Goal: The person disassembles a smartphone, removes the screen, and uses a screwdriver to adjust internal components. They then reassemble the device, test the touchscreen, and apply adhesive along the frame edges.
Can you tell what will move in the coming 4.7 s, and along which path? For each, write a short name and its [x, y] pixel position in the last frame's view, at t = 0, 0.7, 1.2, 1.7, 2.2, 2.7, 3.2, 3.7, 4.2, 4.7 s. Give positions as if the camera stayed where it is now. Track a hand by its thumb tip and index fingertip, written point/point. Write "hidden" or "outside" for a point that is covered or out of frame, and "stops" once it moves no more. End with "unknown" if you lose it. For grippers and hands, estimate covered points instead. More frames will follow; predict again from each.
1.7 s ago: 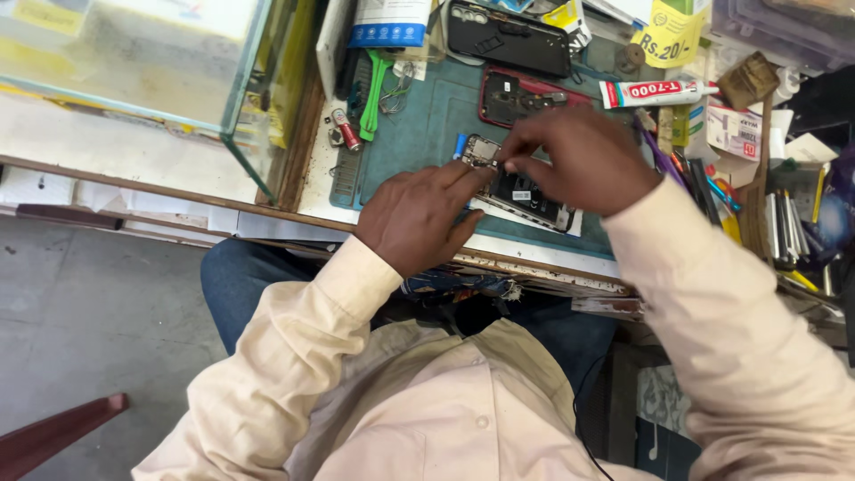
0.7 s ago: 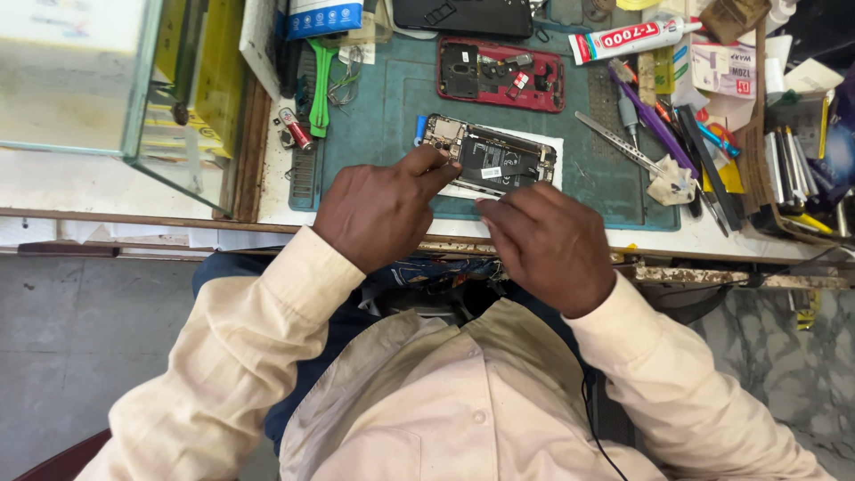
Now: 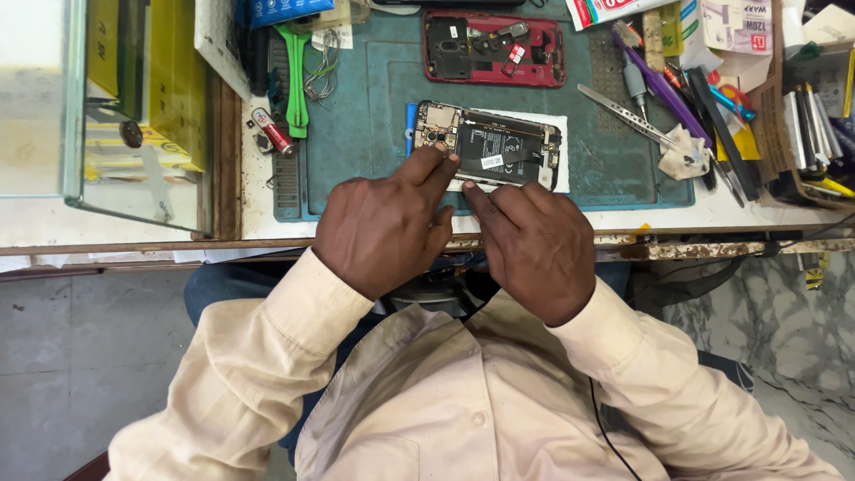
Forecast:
left hand: [445, 216]/[450, 161] [437, 210]/[442, 154] [440, 209]/[444, 153] [439, 199]/[444, 157] [438, 206]/[445, 169] [434, 211]/[444, 172] [424, 201]/[440, 172] [425, 196]/[438, 172] stops
right hand: [484, 225]/[468, 187] [468, 218]/[455, 175] [471, 220]/[459, 176] [467, 223]/[457, 179] [637, 145]/[639, 122] [641, 145]/[651, 114] [793, 142]/[800, 116] [831, 144]/[833, 118] [795, 185]/[795, 173] [762, 181]/[764, 174]

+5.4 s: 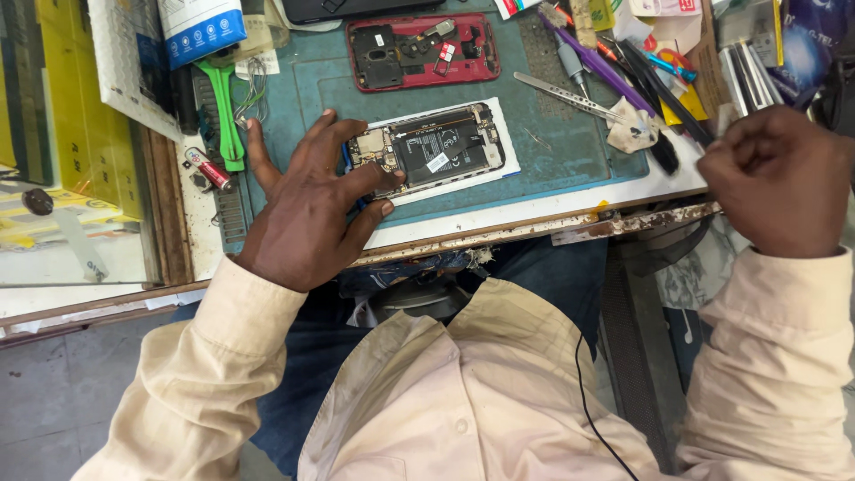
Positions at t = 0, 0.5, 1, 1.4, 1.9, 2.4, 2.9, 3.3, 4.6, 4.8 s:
thin metal pry tool: [587, 194] [514, 250] [501, 257] stops
right hand: [717, 151]/[728, 155] [472, 232]/[472, 217] [454, 231]/[466, 228] stops

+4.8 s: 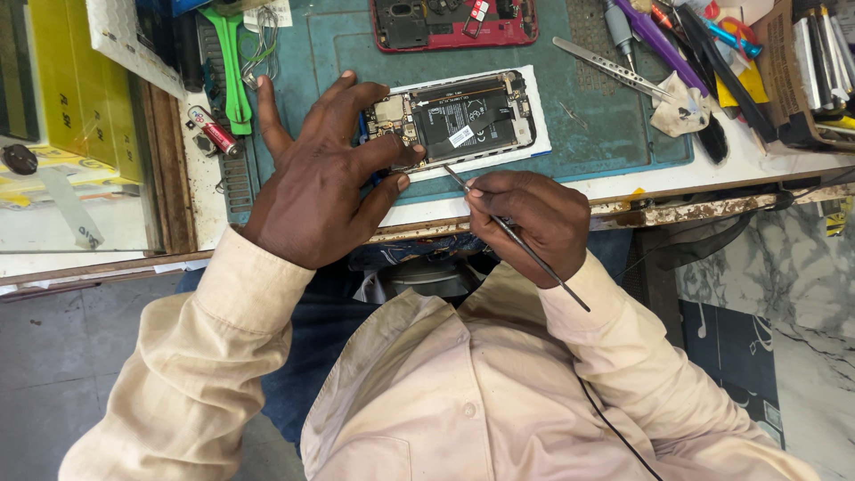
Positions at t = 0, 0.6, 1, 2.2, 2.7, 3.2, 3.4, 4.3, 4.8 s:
thin metal pry tool: [517, 239] [518, 239] [519, 239] [519, 240] [517, 245] [565, 231] hidden hidden hidden
left hand: [405, 180]/[413, 160] [406, 182]/[414, 162] [406, 182]/[414, 162] [407, 183]/[412, 163] [407, 184]/[413, 161] [401, 182]/[407, 162] [402, 184]/[410, 164] [393, 185]/[410, 161] [390, 184]/[396, 153]
right hand: [469, 200]/[481, 201] [470, 200]/[483, 201] [470, 200]/[483, 201] [472, 202]/[483, 200] [471, 209]/[482, 208] [526, 190]/[521, 183] [686, 102]/[699, 132] [498, 159]/[492, 104] [475, 175]/[431, 89]

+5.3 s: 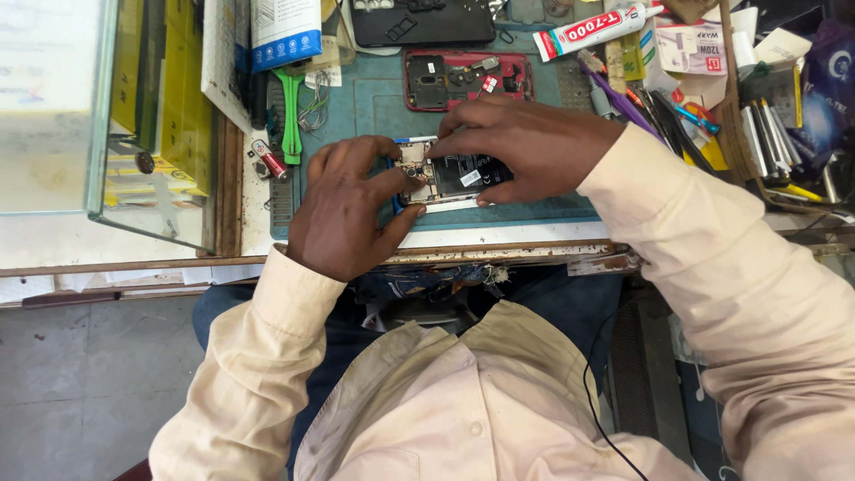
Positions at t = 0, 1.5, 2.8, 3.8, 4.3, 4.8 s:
opened smartphone: [461, 170] [490, 122] [478, 169] [491, 171] [473, 182] [471, 181]
left hand: [415, 216]/[414, 189] [423, 114]/[423, 95] [431, 182]/[428, 164] [432, 181]/[429, 168] [431, 170]/[414, 143] [431, 166]/[415, 142]
right hand: [487, 204]/[430, 153] [498, 116]/[457, 108] [500, 192]/[458, 156] [535, 188]/[540, 165] [517, 176]/[510, 155] [515, 179]/[515, 150]

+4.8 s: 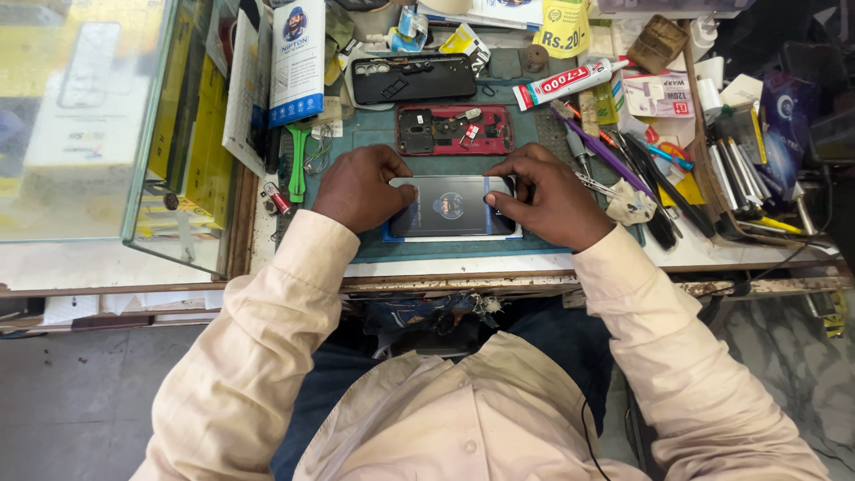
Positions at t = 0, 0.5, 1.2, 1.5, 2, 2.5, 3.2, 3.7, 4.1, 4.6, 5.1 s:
left hand: [416, 194]/[402, 173] [412, 199]/[404, 157] [402, 228]/[389, 167] [405, 229]/[383, 169] [416, 232]/[389, 178] [423, 240]/[389, 177] [426, 240]/[384, 167] [423, 235]/[380, 165] [431, 243]/[385, 162] stops
right hand: [490, 203]/[490, 178] [491, 207]/[488, 178] [489, 250]/[491, 180] [484, 248]/[495, 172] [471, 237]/[489, 178] [474, 232]/[490, 181] [477, 225]/[494, 184] [481, 220]/[500, 181] stops

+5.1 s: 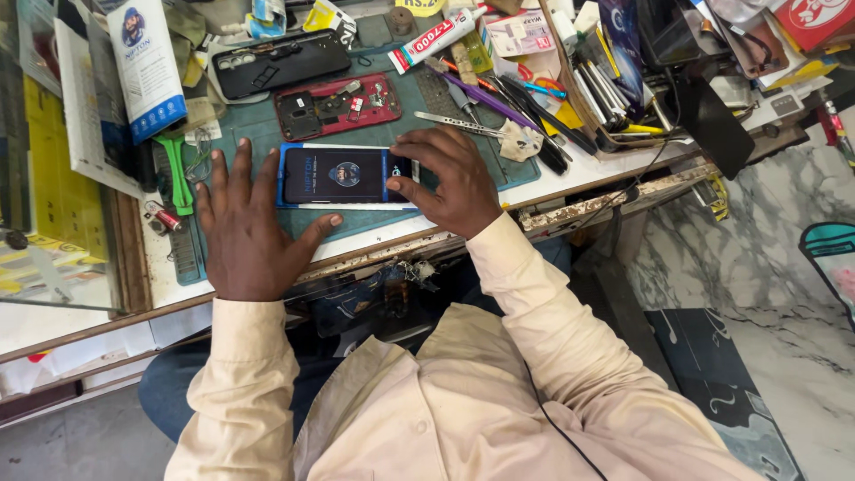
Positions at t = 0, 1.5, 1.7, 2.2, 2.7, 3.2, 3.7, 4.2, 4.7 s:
left hand: [338, 221]/[272, 149] [342, 219]/[270, 150] [341, 220]/[270, 150] [340, 219]/[271, 151] [339, 217]/[269, 148] [338, 215]/[272, 155] [331, 212]/[264, 157] stops
right hand: [389, 186]/[396, 150] [391, 182]/[399, 152] [390, 182]/[398, 152] [401, 169]/[402, 151] [416, 160]/[410, 154] [415, 160]/[405, 151] [393, 165]/[398, 134] stops

